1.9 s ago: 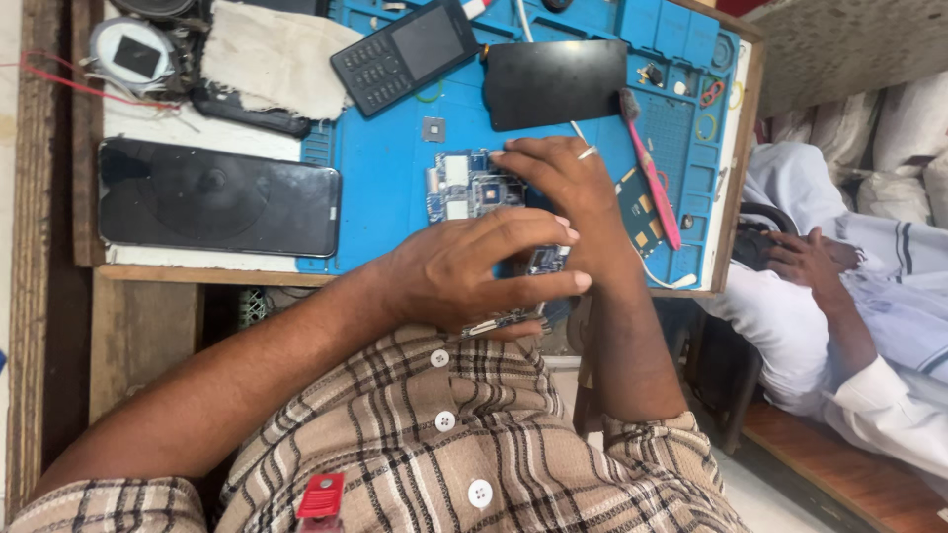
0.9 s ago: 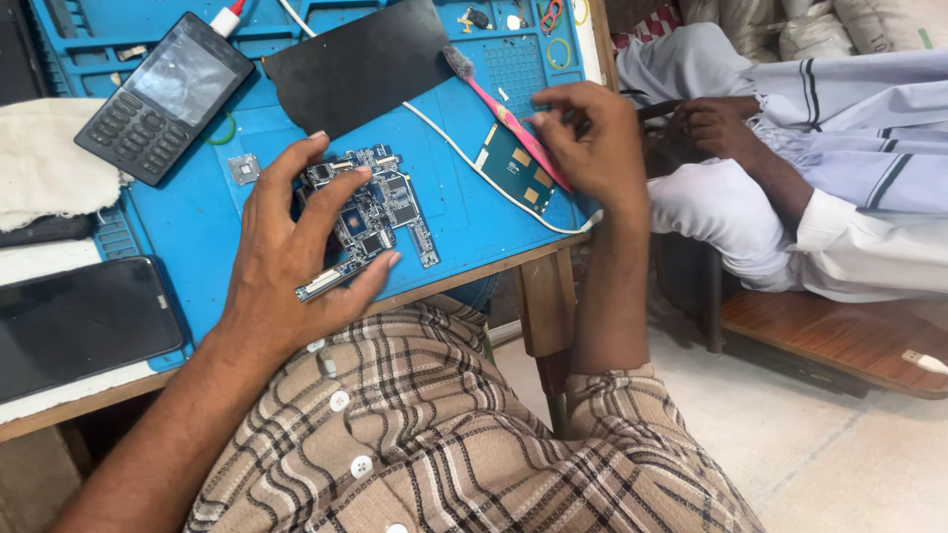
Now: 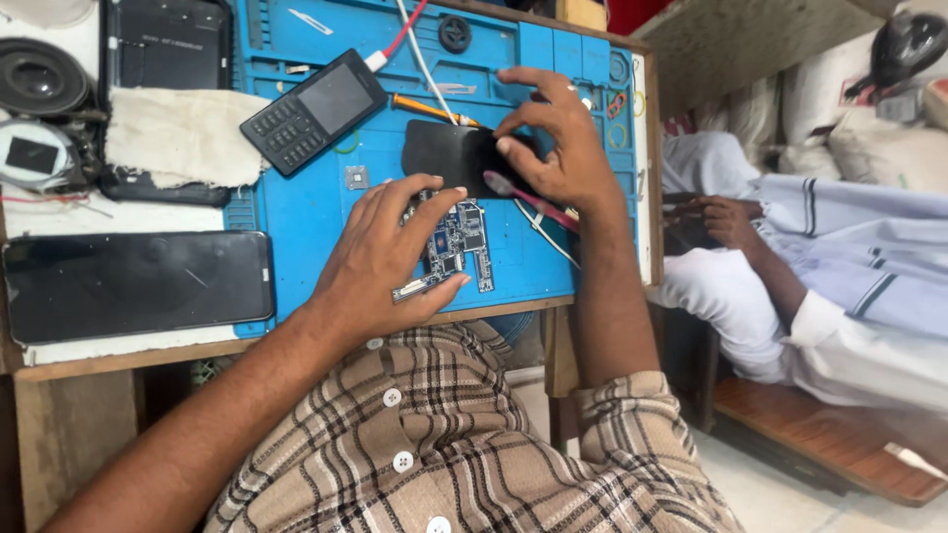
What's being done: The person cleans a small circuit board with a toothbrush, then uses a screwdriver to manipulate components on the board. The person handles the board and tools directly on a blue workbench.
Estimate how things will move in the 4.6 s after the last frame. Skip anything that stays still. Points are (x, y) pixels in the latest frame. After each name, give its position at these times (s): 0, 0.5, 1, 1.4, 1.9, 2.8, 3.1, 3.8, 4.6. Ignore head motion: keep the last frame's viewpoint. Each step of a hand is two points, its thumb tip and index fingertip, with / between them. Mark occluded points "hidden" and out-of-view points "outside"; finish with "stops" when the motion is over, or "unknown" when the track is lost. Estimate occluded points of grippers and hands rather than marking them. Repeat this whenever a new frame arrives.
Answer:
blue circuit board with long silver connector: (440, 246) (440, 252) (443, 250) (439, 251) (439, 252) (438, 252) (439, 251) (446, 237) (479, 225)
pink toothbrush: (536, 203) (600, 234) stops
left hand: (458, 283)/(458, 194) (460, 285)/(460, 194) (462, 288)/(458, 198) (456, 288)/(447, 196) (457, 289)/(443, 200) (462, 288)/(449, 206) (466, 292)/(458, 207) (469, 284)/(468, 194) (456, 241)/(471, 206)
right hand: (506, 150)/(507, 134) (473, 102)/(468, 84) (327, 28)/(306, 2) (317, 28)/outside (305, 26)/(308, 6) (308, 11)/(295, 3) (328, 12)/outside (519, 184)/(517, 170) (520, 208)/(510, 195)

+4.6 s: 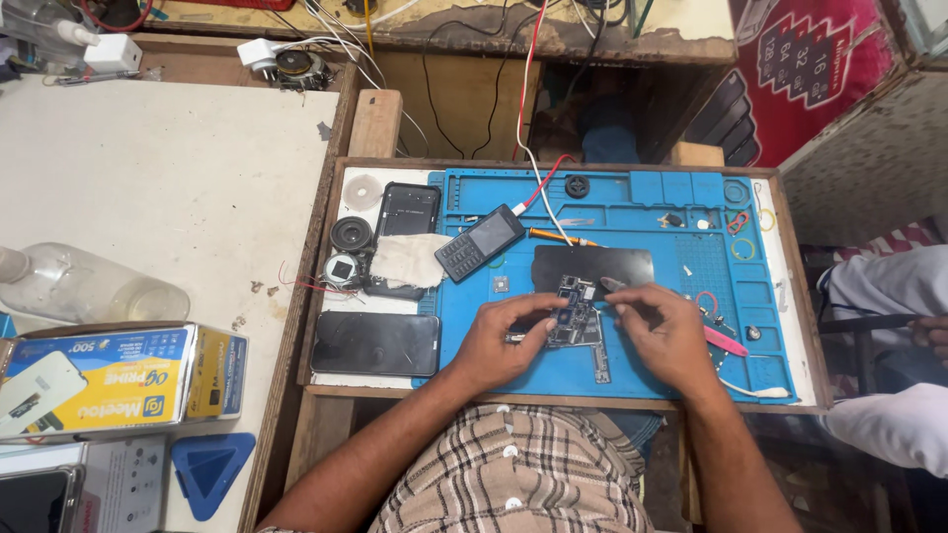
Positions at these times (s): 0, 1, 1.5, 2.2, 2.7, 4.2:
left hand: (550, 327)/(563, 302) (560, 338)/(547, 271) (560, 334)/(560, 293) (554, 322)/(546, 270) (555, 319)/(545, 300) (556, 321)/(554, 314)
right hand: (621, 309)/(612, 299) (602, 323)/(595, 319) (603, 320)/(597, 315) (592, 319)/(587, 300) (598, 310)/(599, 300) (595, 355)/(583, 338)

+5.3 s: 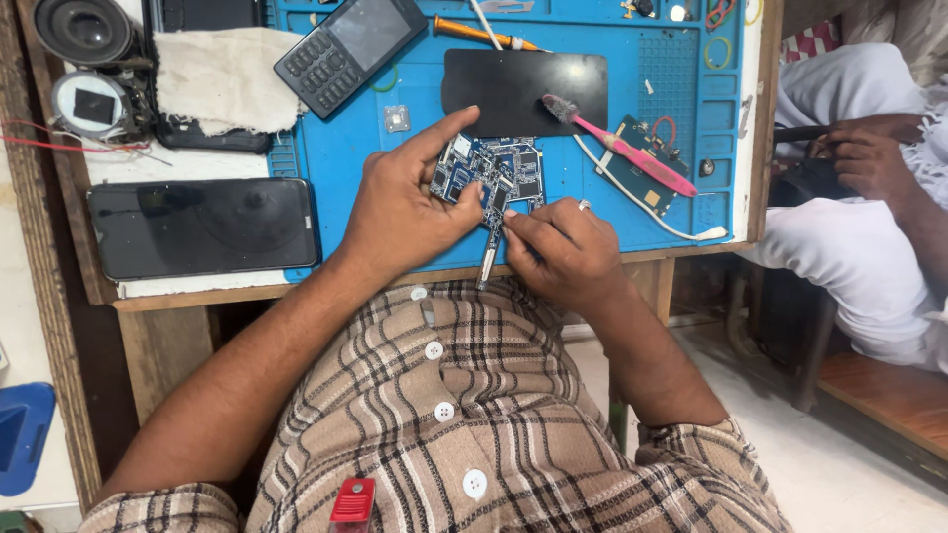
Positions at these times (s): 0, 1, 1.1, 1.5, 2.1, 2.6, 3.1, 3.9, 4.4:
left hand: (472, 190)/(471, 107) (472, 209)/(463, 86) (472, 210)/(463, 87) (471, 212)/(469, 98) (476, 207)/(479, 100) stops

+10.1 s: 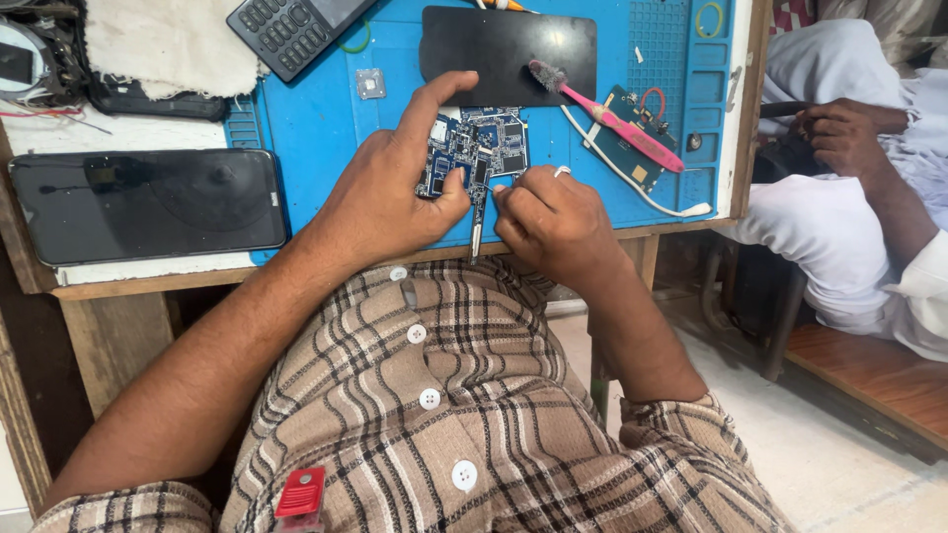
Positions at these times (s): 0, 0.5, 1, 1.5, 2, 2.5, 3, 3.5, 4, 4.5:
blue circuit board with long silver connector: (458, 158) (446, 161) (446, 166) (440, 159) (439, 159) (461, 161) (462, 156) (464, 137) (463, 154) (453, 157)
left hand: (456, 181)/(468, 70) (447, 177)/(453, 59) (446, 187)/(450, 70) (449, 187)/(439, 64) (458, 198)/(451, 100) (472, 208)/(455, 119) (482, 216)/(469, 95) (473, 198)/(451, 68) (485, 217)/(447, 92) (481, 206)/(456, 93)
right hand: (495, 208)/(512, 212) (509, 181)/(513, 171) (520, 177)/(521, 162) (525, 171)/(523, 149) (539, 160)/(538, 142) (527, 167)/(523, 148) (505, 180)/(502, 163) (502, 182)/(499, 162) (513, 177)/(510, 160) (512, 182)/(509, 164)

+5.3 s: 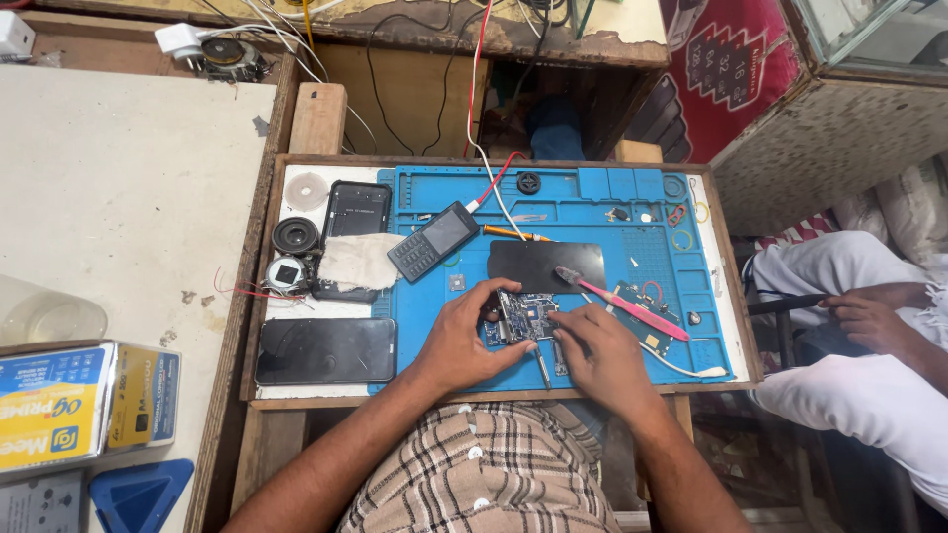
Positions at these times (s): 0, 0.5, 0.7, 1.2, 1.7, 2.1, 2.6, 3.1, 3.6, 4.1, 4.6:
left hand: (532, 351)/(518, 288) (537, 359)/(521, 289) (536, 360)/(521, 286) (539, 364)/(525, 294) (538, 361)/(522, 293) (539, 363)/(523, 295) (540, 362)/(524, 296) (539, 363)/(524, 299) stops
right hand: (559, 333)/(552, 314) (564, 333)/(555, 320) (566, 329)/(558, 316) (561, 349)/(557, 336) (549, 352)/(548, 340) (546, 354)/(545, 340) (548, 356)/(546, 344) (545, 357)/(544, 345) (548, 362)/(544, 345) (548, 356)/(547, 345) (554, 357)/(553, 349)

